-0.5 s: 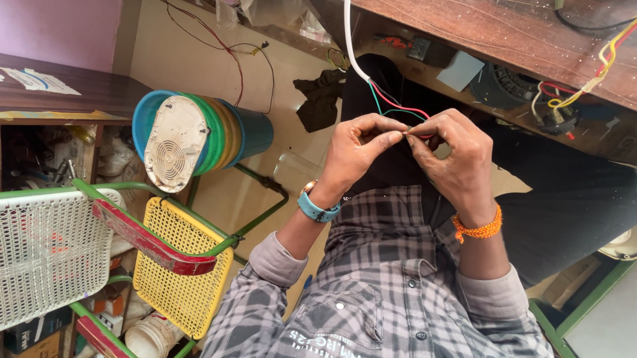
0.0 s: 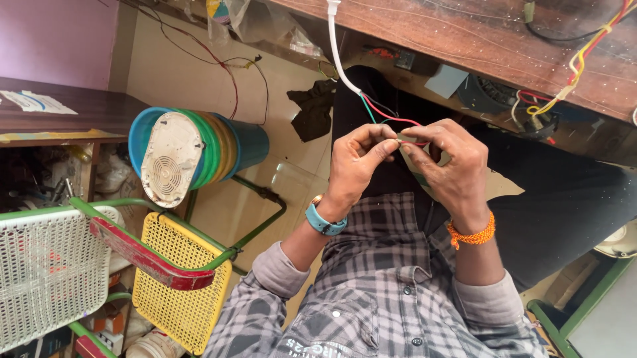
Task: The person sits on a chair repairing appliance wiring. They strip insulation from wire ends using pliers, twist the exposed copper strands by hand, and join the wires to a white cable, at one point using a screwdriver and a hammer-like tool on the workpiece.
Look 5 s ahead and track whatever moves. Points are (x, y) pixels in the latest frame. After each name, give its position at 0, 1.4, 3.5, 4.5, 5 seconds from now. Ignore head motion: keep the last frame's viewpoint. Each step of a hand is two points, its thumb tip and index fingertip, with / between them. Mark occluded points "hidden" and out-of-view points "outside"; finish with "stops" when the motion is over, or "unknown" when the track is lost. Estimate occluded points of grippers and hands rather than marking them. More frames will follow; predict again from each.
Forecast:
white cable with red, green and black wires: (373, 106) (376, 112) (355, 107) (347, 108) (349, 106)
left hand: (393, 142)/(396, 137) (400, 162)/(412, 157) (387, 153)/(397, 153) (379, 172)/(375, 167) (374, 182)/(370, 174)
right hand: (404, 143)/(409, 133) (414, 165)/(420, 158) (633, 259)/(602, 220) (427, 216)/(431, 178) (432, 211)/(431, 182)

